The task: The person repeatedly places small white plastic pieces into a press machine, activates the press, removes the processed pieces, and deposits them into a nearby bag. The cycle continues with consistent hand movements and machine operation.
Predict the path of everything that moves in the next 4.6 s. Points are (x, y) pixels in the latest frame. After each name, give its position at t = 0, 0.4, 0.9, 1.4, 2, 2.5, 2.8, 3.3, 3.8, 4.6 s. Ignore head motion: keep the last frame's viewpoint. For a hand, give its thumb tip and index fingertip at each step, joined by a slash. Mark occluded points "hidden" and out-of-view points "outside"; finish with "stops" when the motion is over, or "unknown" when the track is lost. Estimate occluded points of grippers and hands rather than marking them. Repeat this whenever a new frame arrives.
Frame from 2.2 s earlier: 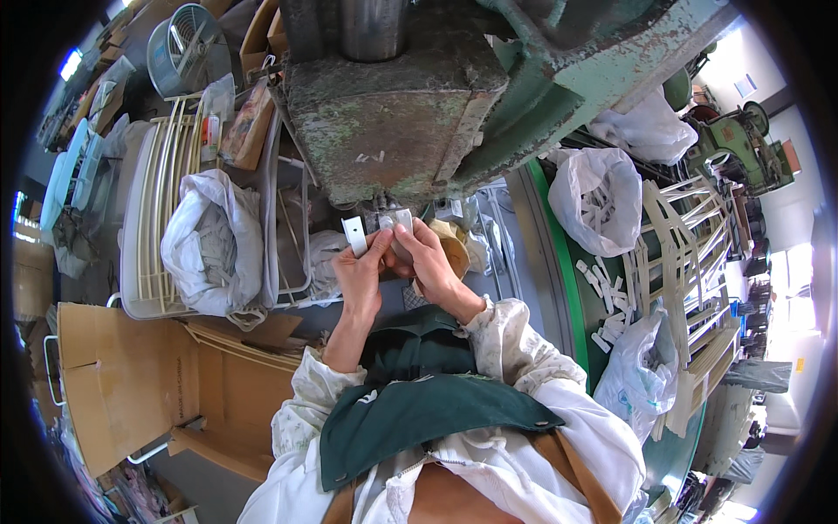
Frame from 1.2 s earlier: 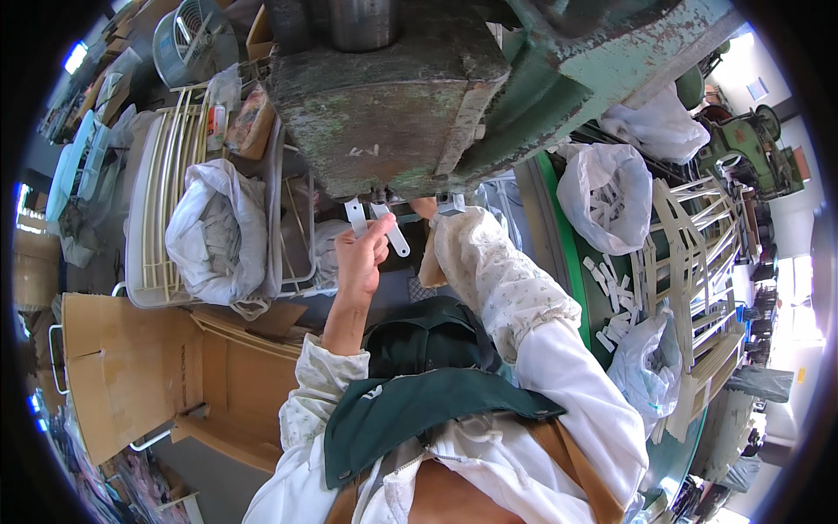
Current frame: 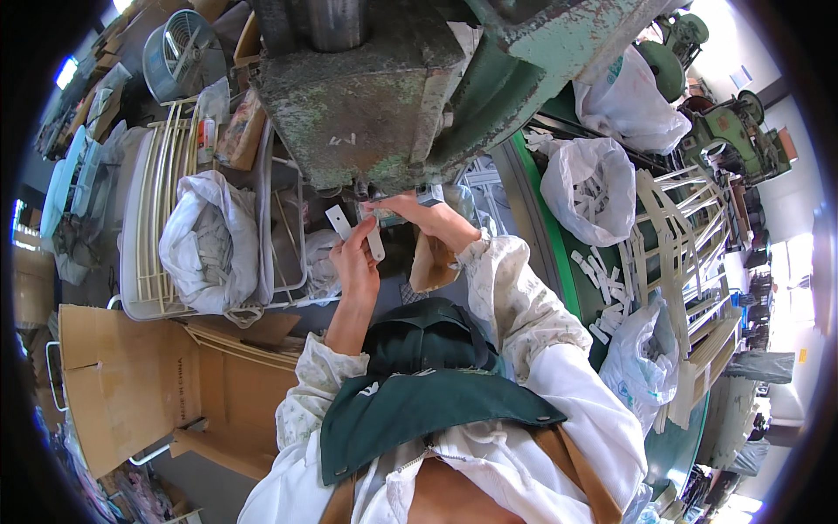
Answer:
white plastic strip with square end: (339, 223) (344, 230) (343, 222) (351, 224) (356, 221) hidden hidden hidden hidden hidden
bunch of white plastic strips: hidden hidden (401, 207) (392, 235) (410, 230) (487, 220) (419, 238) hidden hidden (383, 191)
white plastic strip with rounded ends: hidden hidden hidden hidden hidden hidden (399, 230) (371, 231) stops
left hand: (365, 219)/(364, 222) (361, 228)/(365, 238) (338, 231)/(347, 231) (343, 231)/(347, 244) (339, 228)/(351, 231) (400, 255)/(409, 253) (399, 243)/(408, 248) (364, 212)/(370, 229) (368, 221)/(375, 235) (350, 242)/(367, 242)
right hand: (372, 211)/(373, 203) (372, 211)/(375, 204) (373, 225)/(380, 220) (375, 246)/(376, 255) (393, 242)/(391, 254) (486, 223)/(484, 214) (408, 236)/(410, 244) (400, 193)/(401, 195) (386, 192)/(389, 191) (372, 216)/(383, 207)

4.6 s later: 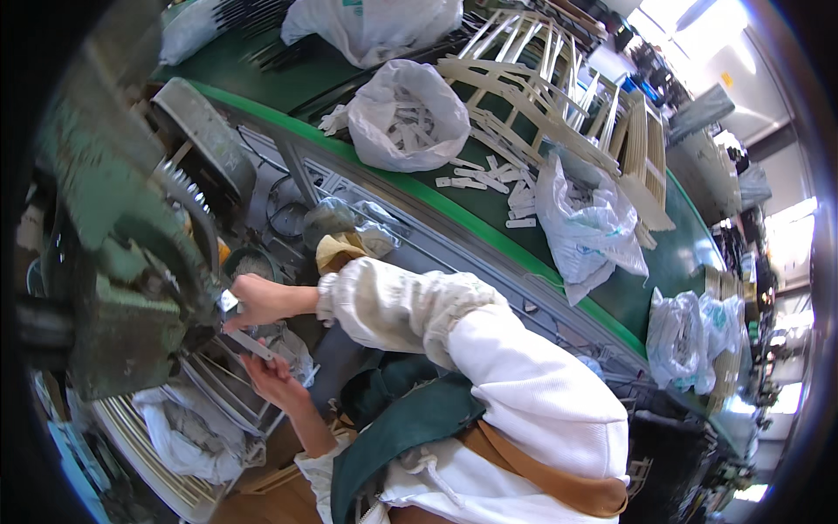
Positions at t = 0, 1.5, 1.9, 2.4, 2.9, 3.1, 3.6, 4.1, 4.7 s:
bunch of white plastic strips: (228, 304) (458, 173) (475, 168) (452, 173) (317, 255) (298, 271) (279, 301) (265, 325) (269, 318)
white plastic strip with square end: hidden hidden hidden hidden hidden hidden (239, 362) (227, 347) (236, 346)
small stack of white plastic strips: hidden (442, 184) (457, 165) (425, 216) (323, 306) (301, 324) (239, 400) (212, 375) (221, 371)
left hand: (248, 356)/(259, 342) (457, 188)/(456, 189) (462, 162)/(474, 164) (426, 214)/(440, 218) (326, 312)/(341, 300) (302, 333)/(320, 316) (253, 381)/(260, 376) (225, 359)/(231, 357) (236, 358)/(238, 356)
right hand: (236, 330)/(241, 313) (466, 184)/(465, 172) (472, 176)/(475, 172) (429, 190)/(428, 193) (306, 288)/(307, 283) (280, 300)/(282, 300) (259, 335)/(264, 327) (259, 345)/(276, 353) (262, 341)/(271, 344)

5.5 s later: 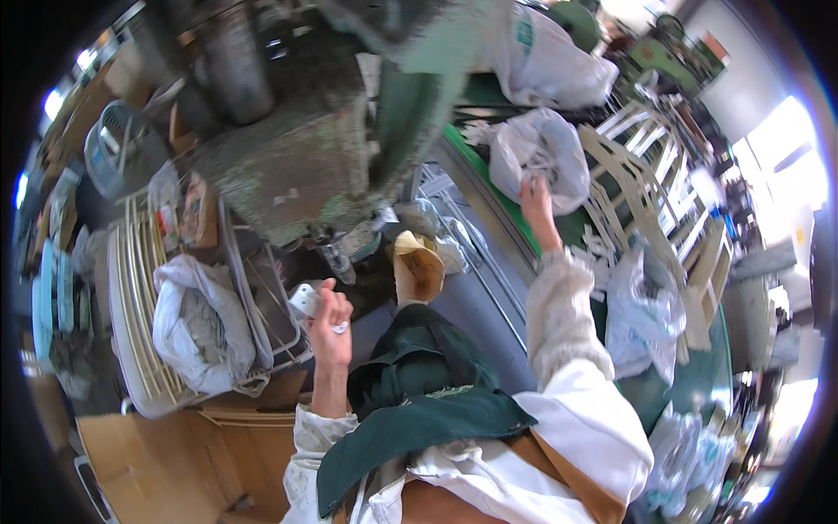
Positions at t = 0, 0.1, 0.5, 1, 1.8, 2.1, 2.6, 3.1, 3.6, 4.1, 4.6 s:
bunch of white plastic strips: (364, 258) (363, 258) (358, 255) hidden hidden hidden (366, 256) (364, 263) (365, 264) (372, 272) (378, 280)
small stack of white plastic strips: (305, 303) (307, 305) (312, 279) (305, 280) (328, 307) (341, 317) (352, 337) (328, 294) (322, 307) (314, 333) (361, 297)
white plastic strip with rounded ends: hidden hidden (325, 256) (332, 274) (328, 274) (328, 274) (328, 274) (338, 273) (337, 272) (433, 190) hidden
white plastic strip with square end: hidden hidden hidden hidden (307, 291) (316, 287) (337, 296) (320, 262) (323, 270) (419, 185) hidden
left hand: (324, 294)/(332, 283) (335, 289)/(343, 280) (336, 263)/(340, 264) (331, 270)/(332, 275) (312, 292)/(323, 293) (323, 290)/(334, 298) (332, 307)/(344, 317) (317, 266)/(330, 282) (317, 281)/(329, 296) (303, 303)/(339, 315) (380, 294)/(379, 292)
right hand: (508, 187)/(509, 183) (447, 216)/(439, 206) (344, 258)/(339, 262) (351, 236)/(344, 227) (348, 243)/(342, 230) (335, 252)/(334, 251) (345, 278)/(346, 270) (347, 280)/(354, 290) (349, 282)/(354, 292) (441, 205)/(434, 213) (365, 244)/(351, 265)

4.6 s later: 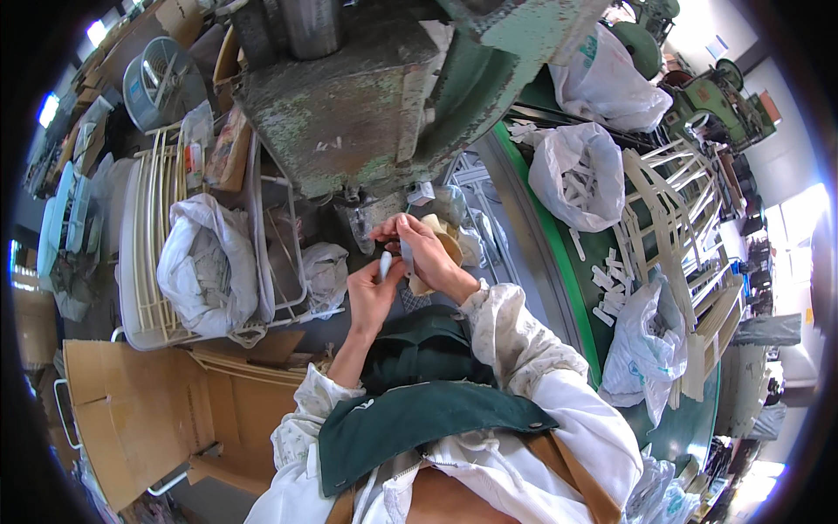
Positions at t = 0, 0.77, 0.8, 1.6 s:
small stack of white plastic strips: (385, 266) (331, 253) (331, 254) (334, 263)
left hand: (404, 267)/(404, 265) (359, 251)/(360, 253) (357, 251)/(358, 253) (323, 255)/(330, 252)
right hand: (402, 214)/(382, 232) (377, 206)/(375, 197) (377, 206)/(375, 198) (361, 212)/(368, 214)

